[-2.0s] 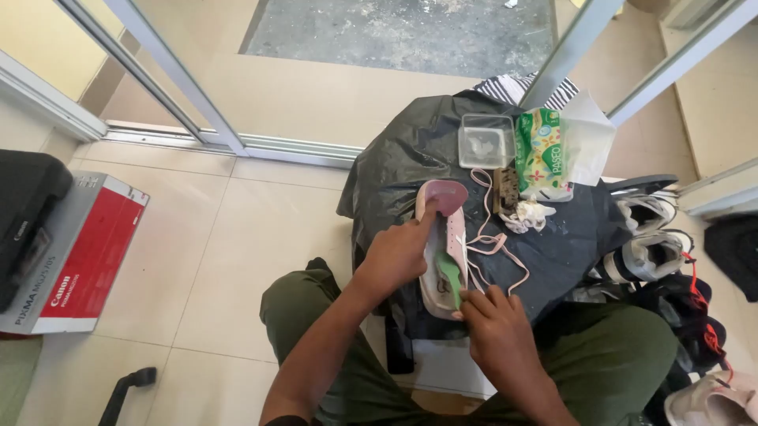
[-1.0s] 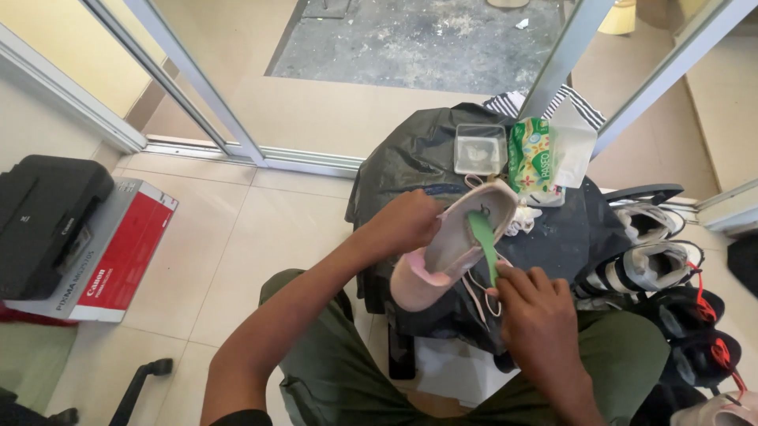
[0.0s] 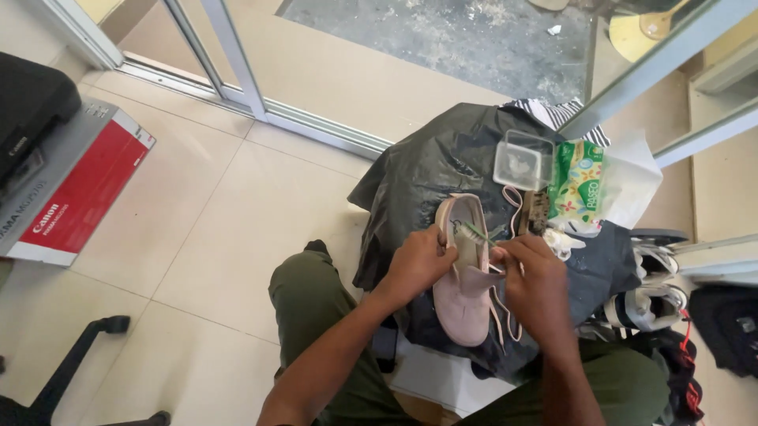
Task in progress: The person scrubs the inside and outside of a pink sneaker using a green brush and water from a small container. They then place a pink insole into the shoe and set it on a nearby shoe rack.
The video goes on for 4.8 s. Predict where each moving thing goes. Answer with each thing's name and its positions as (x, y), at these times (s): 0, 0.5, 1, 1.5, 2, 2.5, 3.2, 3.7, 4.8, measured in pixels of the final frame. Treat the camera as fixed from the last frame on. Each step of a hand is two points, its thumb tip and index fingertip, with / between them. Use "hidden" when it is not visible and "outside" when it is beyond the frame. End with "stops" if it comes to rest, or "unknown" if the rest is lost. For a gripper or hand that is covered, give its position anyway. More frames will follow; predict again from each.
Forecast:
green brush: (480, 238) (460, 265) (457, 270) (460, 273) (460, 266) (459, 266) (471, 254) stops
left hand: (451, 251)/(441, 247) (447, 249)/(449, 202) (444, 248)/(446, 216) (446, 247)/(448, 217) (441, 248)/(455, 213) (445, 247)/(451, 221) (440, 249)/(451, 222) (444, 256)/(444, 253) (441, 226)/(443, 222)
right hand: (495, 248)/(494, 257) (468, 294)/(473, 303) (468, 311)/(466, 321) (465, 315)/(468, 328) (465, 315)/(461, 323) (458, 310)/(462, 322) (466, 293)/(475, 293) (468, 291)/(478, 294) (469, 290)/(476, 301)

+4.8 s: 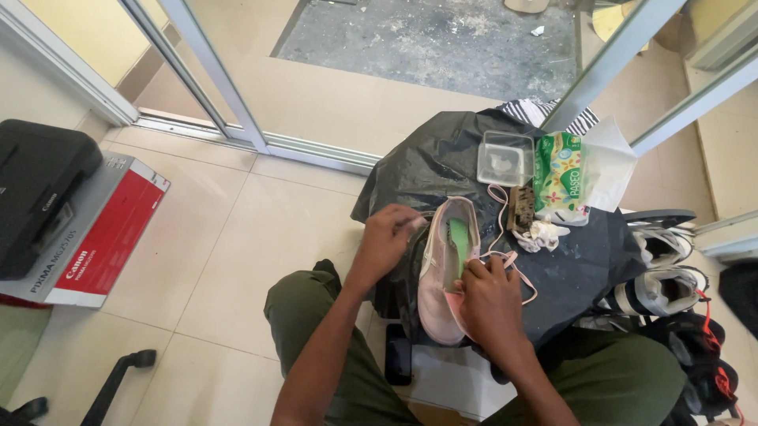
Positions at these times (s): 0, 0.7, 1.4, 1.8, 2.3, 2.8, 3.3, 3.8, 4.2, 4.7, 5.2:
green brush: (461, 248) (459, 254) (449, 256) (449, 254) (444, 270) (449, 275) (550, 181) (513, 164) (516, 166) (539, 166) (480, 248)
left hand: (420, 222)/(424, 218) (450, 253)/(442, 228) (436, 249)/(433, 257) (431, 244)/(438, 247) (429, 243)/(435, 229) (437, 262)/(443, 231) (439, 265)/(437, 231) (443, 258)/(436, 231) (442, 257)/(435, 234) (446, 255)/(434, 223) (440, 260)/(439, 249)
right hand: (460, 282)/(468, 292) (450, 297)/(462, 292) (444, 290)/(452, 300) (439, 292)/(449, 297) (447, 296)/(446, 297) (459, 298)/(450, 292) (546, 205)/(545, 212) (507, 180)/(517, 187) (514, 174)/(522, 180) (558, 169)/(547, 180) (498, 270)/(488, 273)

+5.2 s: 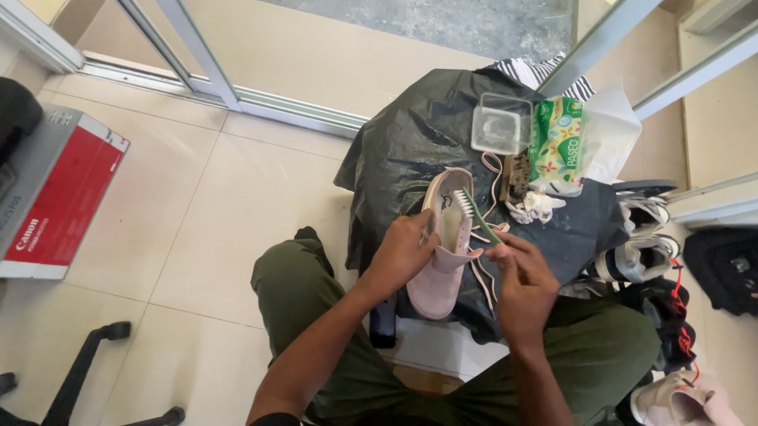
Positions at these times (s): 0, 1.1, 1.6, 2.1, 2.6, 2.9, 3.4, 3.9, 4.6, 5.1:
green brush: (481, 222) (449, 234) (450, 231) (452, 243) (451, 246) (447, 228) (448, 215) (452, 208) (449, 234) (447, 221)
left hand: (435, 233)/(433, 221) (434, 236)/(439, 213) (436, 237)/(439, 213) (431, 233)/(437, 210) (438, 228)/(442, 213) (430, 240)/(441, 211) (433, 235)/(436, 208) (437, 234)/(440, 209) stops
right hand: (499, 247)/(488, 249) (452, 255)/(442, 265) (454, 251)/(445, 264) (461, 266)/(448, 273) (458, 273)/(446, 275) (456, 248)/(446, 249) (456, 236)/(446, 245) (456, 223)/(448, 233) (454, 270)/(447, 264) (454, 247)/(443, 250)

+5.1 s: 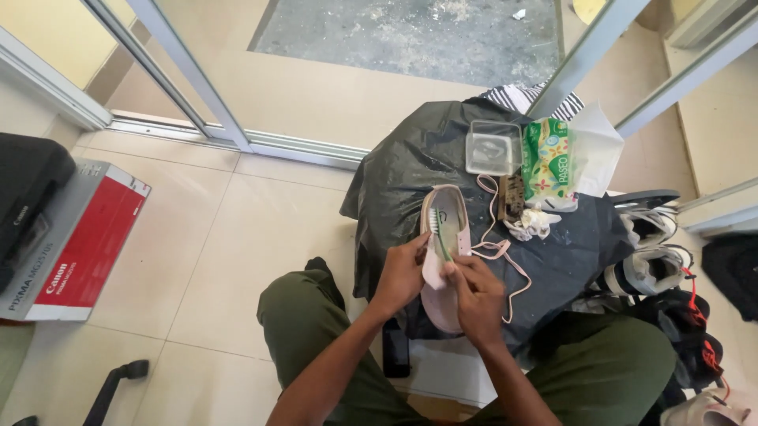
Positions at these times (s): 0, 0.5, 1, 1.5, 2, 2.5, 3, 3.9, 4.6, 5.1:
green brush: (442, 241) (445, 236) (446, 226) (453, 249) (453, 257) (451, 256) (454, 263) (486, 246) (542, 184) (503, 151)
left hand: (441, 259)/(438, 228) (431, 259)/(434, 230) (437, 256)/(438, 230) (436, 253)/(437, 228) (437, 250)/(436, 228) (433, 249)/(441, 225) (441, 248)/(435, 226) (437, 255)/(436, 224) (451, 253)/(459, 237) (491, 302)/(480, 277)
right hand: (450, 266)/(440, 269) (450, 252)/(442, 262) (449, 243)/(444, 254) (460, 269)/(453, 277) (460, 281)/(453, 283) (454, 288)/(452, 279) (459, 297)/(451, 300) (515, 267)/(512, 268) (546, 204)/(556, 213) (504, 161)/(511, 161)

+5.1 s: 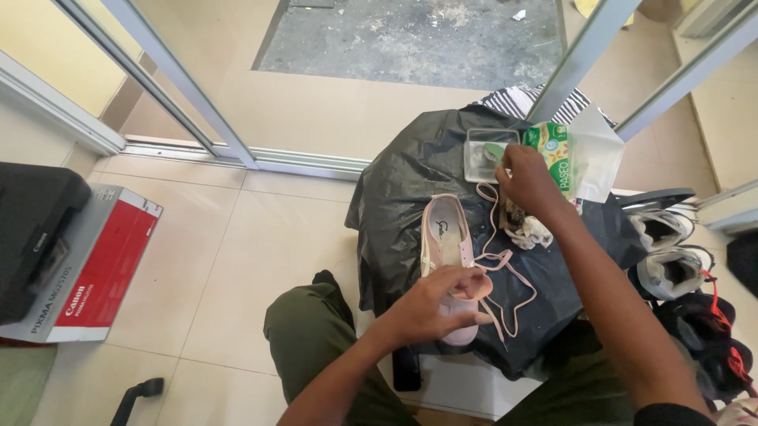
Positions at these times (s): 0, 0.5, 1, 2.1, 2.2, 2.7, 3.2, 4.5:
green brush: (499, 159) (505, 152) (506, 158) (524, 158) (531, 157) (502, 238) (474, 245) (463, 237)
left hand: (485, 319)/(474, 293) (479, 322)/(507, 322) (468, 348)/(486, 340) (459, 285)/(469, 269) (454, 272)/(463, 256) (477, 250)/(465, 222) (463, 250)/(456, 223) (448, 258)/(450, 239)
right hand: (500, 168)/(508, 168) (516, 166)/(501, 158) (513, 173)/(503, 170) (534, 165)/(530, 161) (546, 167)/(550, 162) (507, 266)/(510, 240) (485, 289)/(476, 268) (474, 274)/(467, 244)

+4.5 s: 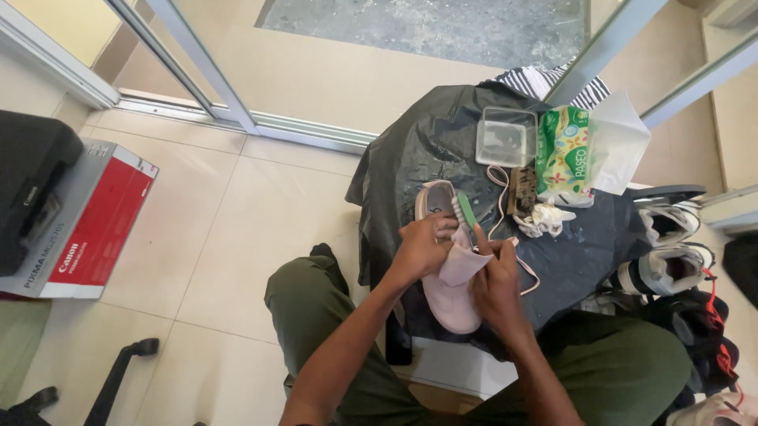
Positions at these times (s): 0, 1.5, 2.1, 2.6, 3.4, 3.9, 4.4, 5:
pink sneaker: (449, 258) (451, 259) (453, 260) (452, 264) (438, 218) (434, 218) stops
green brush: (471, 220) (480, 243) (548, 275) (596, 299) (478, 250) (459, 263) stops
left hand: (453, 241)/(458, 221) (469, 240)/(434, 197) (450, 222)/(460, 235) (429, 218)/(423, 227) (423, 214)/(402, 234) (420, 225)/(425, 241) (424, 226)/(430, 244) (417, 224)/(423, 221)
right hand: (479, 258)/(475, 228) (502, 286)/(489, 255) (563, 319)/(562, 283) (604, 344)/(607, 305) (492, 287)/(488, 255) (472, 294)/(464, 272) (470, 289)/(462, 267) (479, 286)/(467, 269)

